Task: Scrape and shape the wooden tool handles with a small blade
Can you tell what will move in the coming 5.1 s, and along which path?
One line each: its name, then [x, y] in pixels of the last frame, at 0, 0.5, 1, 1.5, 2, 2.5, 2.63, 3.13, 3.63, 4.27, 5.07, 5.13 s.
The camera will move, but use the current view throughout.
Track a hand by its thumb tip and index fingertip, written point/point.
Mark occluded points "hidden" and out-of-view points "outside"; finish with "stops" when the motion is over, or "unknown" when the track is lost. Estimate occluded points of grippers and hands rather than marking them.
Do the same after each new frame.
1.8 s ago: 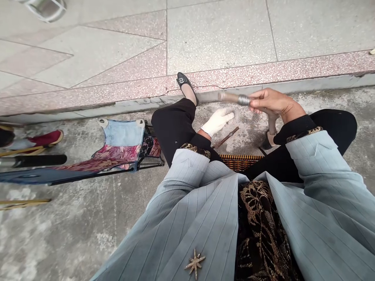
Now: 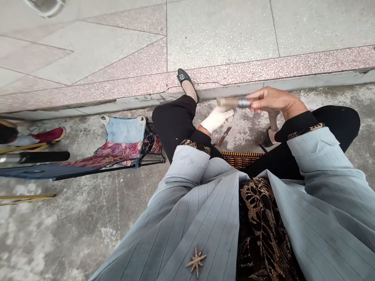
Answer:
bent wooden stick wrapped with gray cord: [251, 104] [251, 102] [250, 127] [256, 89] [253, 96] [252, 119] [252, 101] [251, 100] [257, 105] [253, 95] [253, 102] [253, 96]
thin reddish-brown rod tool: [224, 135] [225, 136] [226, 136] [223, 136] [227, 136] [222, 139] [225, 139] [232, 138] [230, 137] [235, 136] stops
right hand: [249, 110]/[243, 109] [251, 105]/[250, 103] [251, 131]/[250, 130] [247, 89]/[249, 94] [250, 100]/[253, 99] [249, 123]/[246, 122] [245, 106]/[246, 109] [246, 104]/[251, 103] [251, 109]/[251, 111] [245, 97]/[252, 100] [246, 107]/[247, 108] [246, 99]/[248, 103]

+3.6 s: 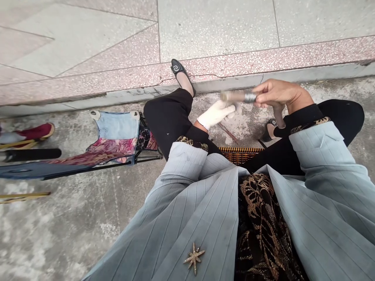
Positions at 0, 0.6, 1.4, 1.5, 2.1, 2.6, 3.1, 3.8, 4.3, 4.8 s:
bent wooden stick wrapped with gray cord: [257, 98] [252, 88] [252, 95] [253, 89] [250, 109] [255, 83] [250, 93] [254, 84] [251, 101] [252, 96]
thin reddish-brown rod tool: [229, 133] [234, 131] [234, 131] [234, 131] [236, 127] [233, 127] [234, 127] hidden hidden [221, 131]
left hand: [239, 108]/[239, 112] [241, 115]/[239, 122] unknown
right hand: [251, 103]/[250, 106] [244, 91]/[251, 94] [246, 101]/[246, 102] [245, 92]/[247, 96] [251, 113]/[251, 112] [247, 86]/[250, 90] [243, 97]/[247, 97] [247, 83]/[251, 87] [250, 107]/[251, 105] [247, 103]/[247, 102]

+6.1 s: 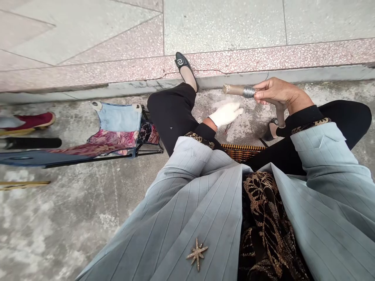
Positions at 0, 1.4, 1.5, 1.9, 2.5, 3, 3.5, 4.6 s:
bent wooden stick wrapped with gray cord: [256, 94] [258, 85] [259, 84] [256, 111] [257, 108] [256, 90] [257, 102] [261, 94]
right hand: [253, 98]/[251, 98] [250, 84]/[254, 89] [250, 87]/[253, 89] [256, 115]/[259, 114] [253, 116]/[254, 114] [248, 94]/[253, 94] [253, 108]/[250, 109] [255, 100]/[253, 102]

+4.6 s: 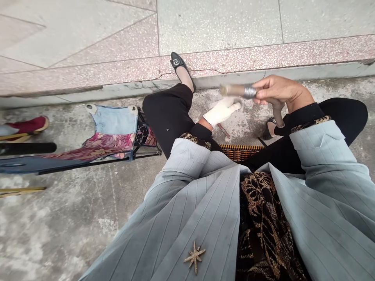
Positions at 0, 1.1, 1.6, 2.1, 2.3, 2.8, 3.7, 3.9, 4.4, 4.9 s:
bent wooden stick wrapped with gray cord: [257, 94] [258, 89] [254, 98] [257, 89] [257, 82] [253, 119] [254, 117] [256, 86] [255, 99] [252, 118]
right hand: [251, 100]/[250, 102] [254, 94]/[250, 95] [247, 102]/[253, 100] [253, 94]/[251, 95] [249, 81]/[251, 85] [254, 123]/[255, 122] [255, 122]/[254, 121] [250, 91]/[250, 94] [251, 104]/[256, 102] [254, 120]/[251, 121]

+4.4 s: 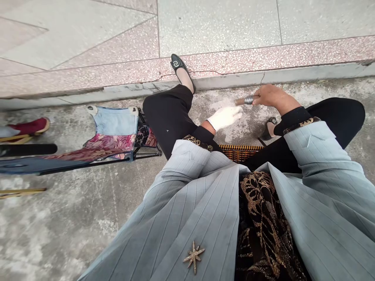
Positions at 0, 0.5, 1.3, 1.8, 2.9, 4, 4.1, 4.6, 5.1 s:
bent wooden stick wrapped with gray cord: [254, 100] [251, 118] [254, 109] [254, 88] [252, 114] [254, 87] [251, 88] [247, 123] [244, 93]
right hand: [250, 105]/[255, 102] [253, 121]/[250, 122] [253, 113]/[254, 112] [249, 92]/[248, 93] [251, 121]/[247, 120] [245, 89]/[248, 93] [243, 86]/[246, 92] [251, 127]/[251, 125] [235, 96]/[240, 97]

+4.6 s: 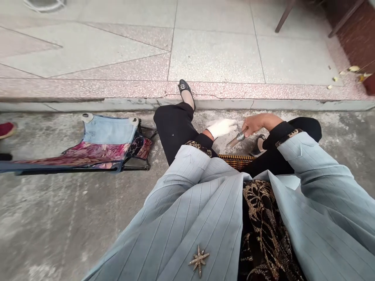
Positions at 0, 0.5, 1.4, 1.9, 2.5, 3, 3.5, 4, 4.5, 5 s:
bent wooden stick wrapped with gray cord: [243, 134] [242, 109] [233, 82] [238, 98] [237, 84] [237, 108] [232, 87] [231, 115] [232, 103] [235, 108]
thin reddish-brown rod tool: [218, 141] [215, 141] [206, 127] [206, 129] [212, 126] [222, 128] [221, 127] [222, 129] [224, 128] [225, 126]
left hand: [235, 127]/[236, 127] [234, 124]/[233, 120] [224, 97]/[223, 104] [224, 106]/[221, 108] [227, 105]/[227, 109] [225, 110]/[223, 111] [223, 106]/[222, 109] [220, 114]/[219, 115] [224, 113]/[223, 117] [225, 118]/[224, 119]
right hand: [246, 138]/[246, 136] [236, 111]/[239, 112] [231, 78]/[229, 87] [237, 100]/[236, 99] [233, 82]/[237, 92] [236, 110]/[240, 110] [228, 86]/[232, 93] [231, 117]/[230, 118] [229, 105]/[226, 106] [233, 110]/[235, 111]

